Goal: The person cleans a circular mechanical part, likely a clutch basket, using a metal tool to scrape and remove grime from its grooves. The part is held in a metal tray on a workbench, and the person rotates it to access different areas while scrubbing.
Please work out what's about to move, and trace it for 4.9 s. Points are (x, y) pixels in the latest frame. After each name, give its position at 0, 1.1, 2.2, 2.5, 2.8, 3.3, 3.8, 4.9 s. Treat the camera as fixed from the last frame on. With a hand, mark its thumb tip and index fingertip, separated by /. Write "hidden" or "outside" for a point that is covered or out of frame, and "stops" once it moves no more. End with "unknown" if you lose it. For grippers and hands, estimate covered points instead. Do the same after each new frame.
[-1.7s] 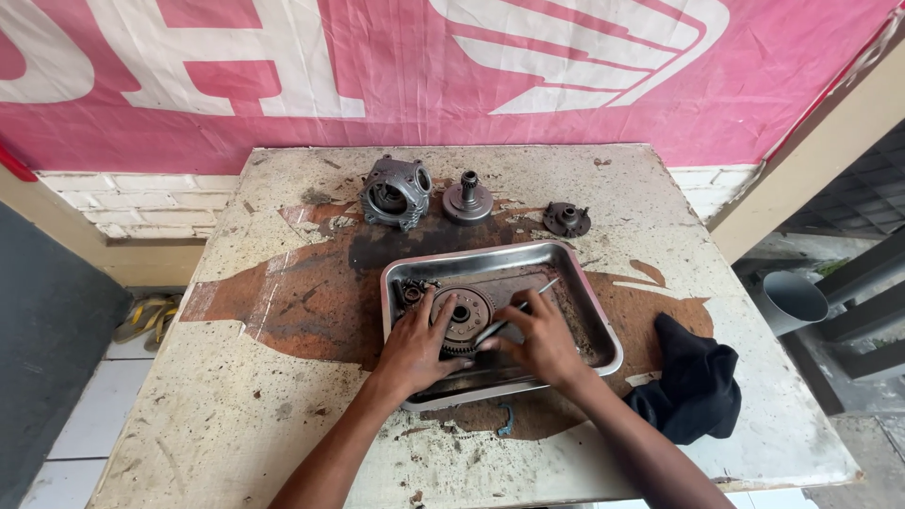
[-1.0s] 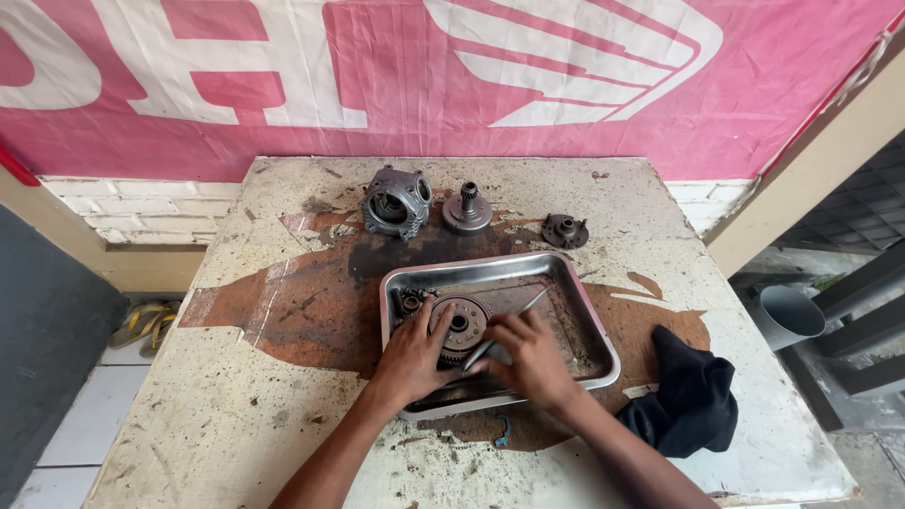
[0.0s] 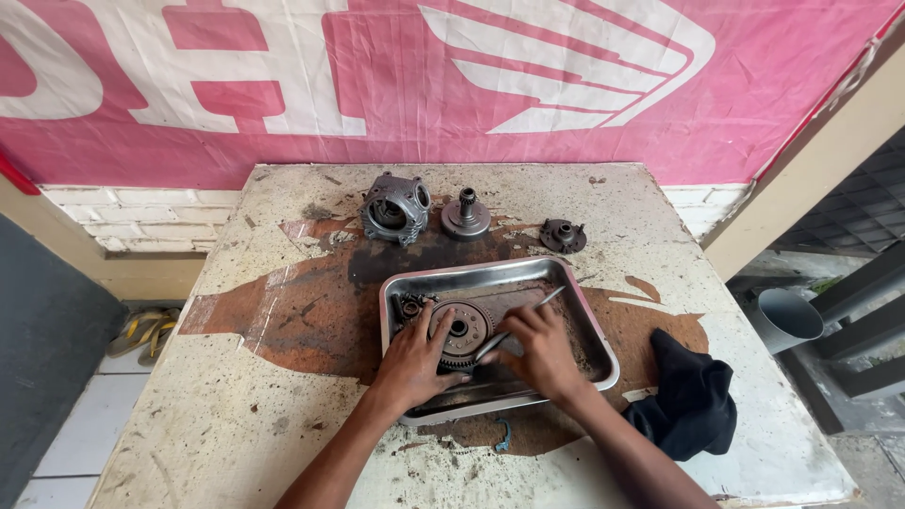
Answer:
grey-handled scrub brush: (518, 321) (492, 336) (490, 345) (495, 340) (492, 340) (503, 328) stops
right hand: (480, 359)/(497, 336) (458, 378)/(472, 351) (463, 390)/(471, 358) (465, 389)/(476, 355) (460, 389)/(474, 354) (468, 371)/(485, 340) (471, 375)/(488, 345) (470, 369)/(483, 339)

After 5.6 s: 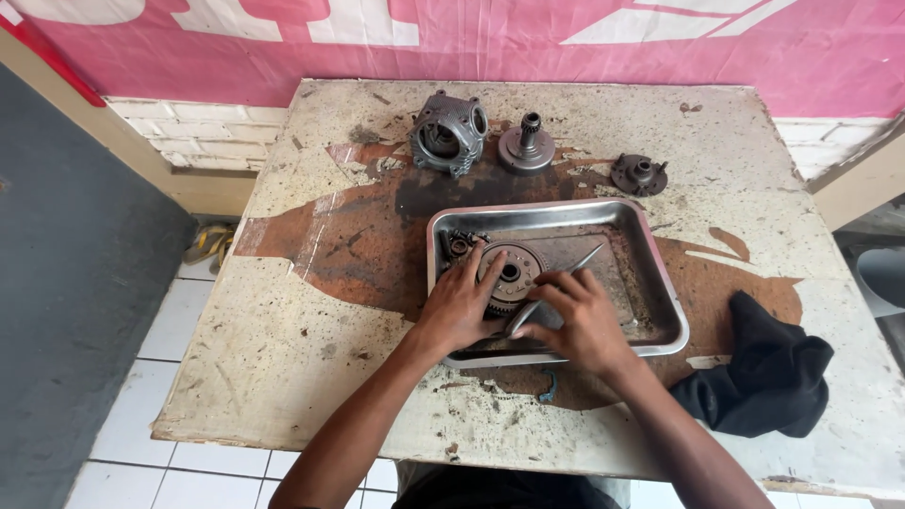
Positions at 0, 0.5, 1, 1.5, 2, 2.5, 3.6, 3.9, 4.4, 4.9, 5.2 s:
grey-handled scrub brush: (550, 288) (549, 287) (543, 292) (544, 292) (548, 289) (551, 290) (561, 282) (530, 310) (534, 306) (538, 304) (564, 284)
left hand: (500, 324)/(504, 252) (501, 323)/(503, 252) (496, 323)/(501, 255) (493, 321)/(500, 254) (497, 322)/(500, 252) (502, 324)/(503, 252) (505, 325)/(502, 251) (483, 315)/(502, 254) (481, 315)/(502, 254) (485, 318)/(500, 256) (500, 327)/(500, 254)
right hand: (511, 333)/(529, 301) (509, 336)/(523, 303) (510, 340)/(520, 306) (509, 343)/(520, 308) (515, 339)/(524, 305) (515, 336)/(528, 304) (524, 321)/(535, 291) (501, 358)/(508, 324) (501, 354)/(508, 319) (498, 354)/(510, 319) (528, 316)/(539, 289)

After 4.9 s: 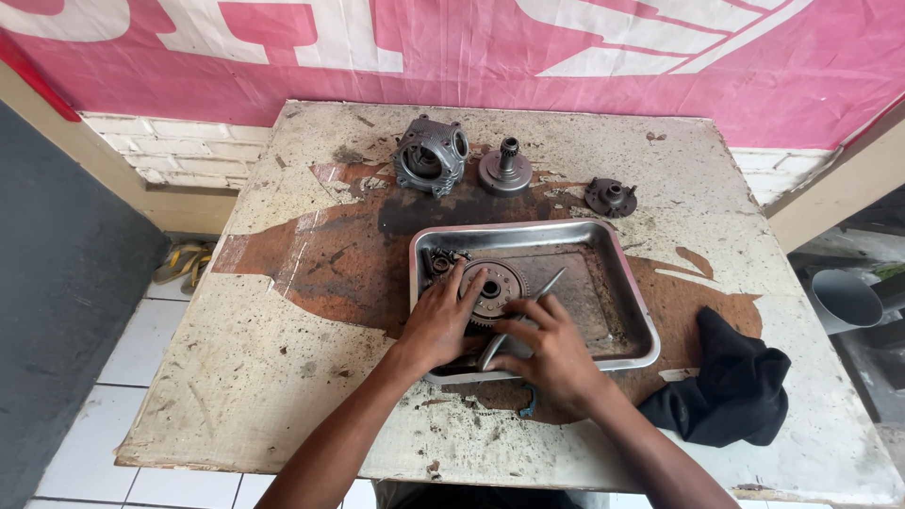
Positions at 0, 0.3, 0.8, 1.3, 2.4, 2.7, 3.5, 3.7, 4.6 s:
grey-handled scrub brush: (519, 315) (542, 297) (537, 297) (529, 300) (542, 293) (510, 320) (546, 292) (530, 308) (540, 296)
left hand: (467, 332)/(482, 271) (483, 340)/(482, 269) (480, 339)/(481, 269) (489, 346)/(479, 267) (481, 340)/(480, 268) (462, 328)/(479, 270) (480, 340)/(481, 270) stops
right hand: (482, 365)/(493, 331) (509, 328)/(519, 301) (502, 331)/(513, 303) (498, 339)/(505, 305) (511, 325)/(523, 297) (480, 364)/(489, 334) (510, 330)/(525, 303) (490, 347)/(506, 319) (503, 332)/(519, 309)

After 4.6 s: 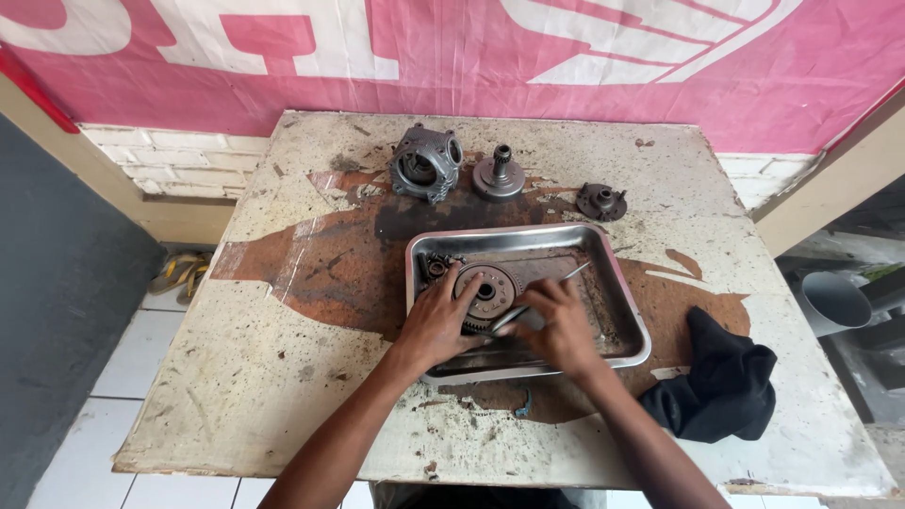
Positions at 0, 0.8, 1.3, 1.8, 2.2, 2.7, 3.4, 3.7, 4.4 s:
grey-handled scrub brush: (536, 298) (556, 295) (548, 299) (556, 296) (562, 291) (531, 304) (546, 299) (504, 323) (522, 306)
left hand: (479, 339)/(481, 274) (482, 341)/(481, 273) (481, 343)/(480, 276) (480, 345)/(482, 276) (483, 344)/(481, 275) (481, 345)/(481, 274) (482, 345)/(480, 274) (437, 328)/(478, 274) (470, 342)/(479, 275)
right hand: (499, 334)/(516, 311) (516, 320)/(531, 298) (508, 331)/(521, 309) (516, 320)/(531, 299) (523, 317)/(542, 296) (493, 338)/(507, 314) (508, 333)/(522, 307) (480, 362)/(481, 333) (487, 348)/(498, 317)

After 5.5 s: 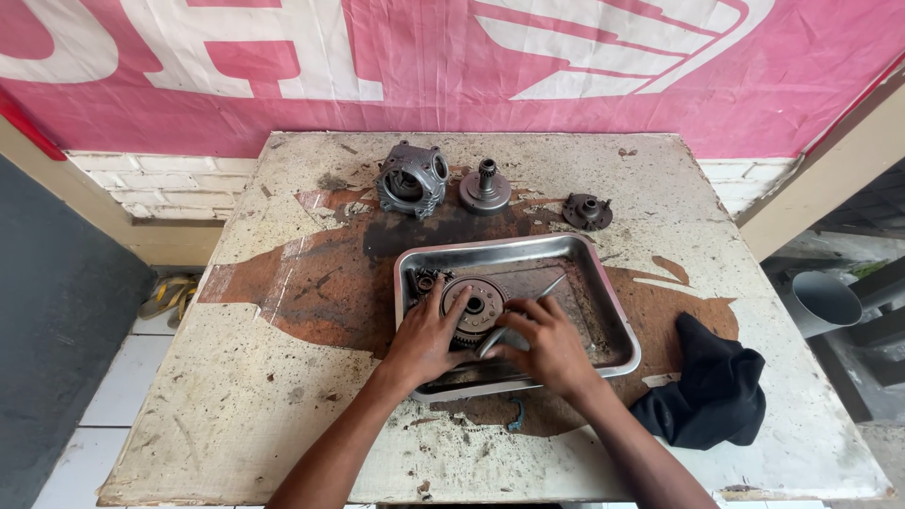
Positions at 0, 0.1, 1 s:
grey-handled scrub brush: (518, 314) (541, 302) (584, 332)
left hand: (469, 356)/(468, 287) (475, 357)/(467, 288) (471, 356)/(454, 275)
right hand: (485, 352)/(495, 326) (507, 331)/(517, 312) (672, 357)/(695, 336)

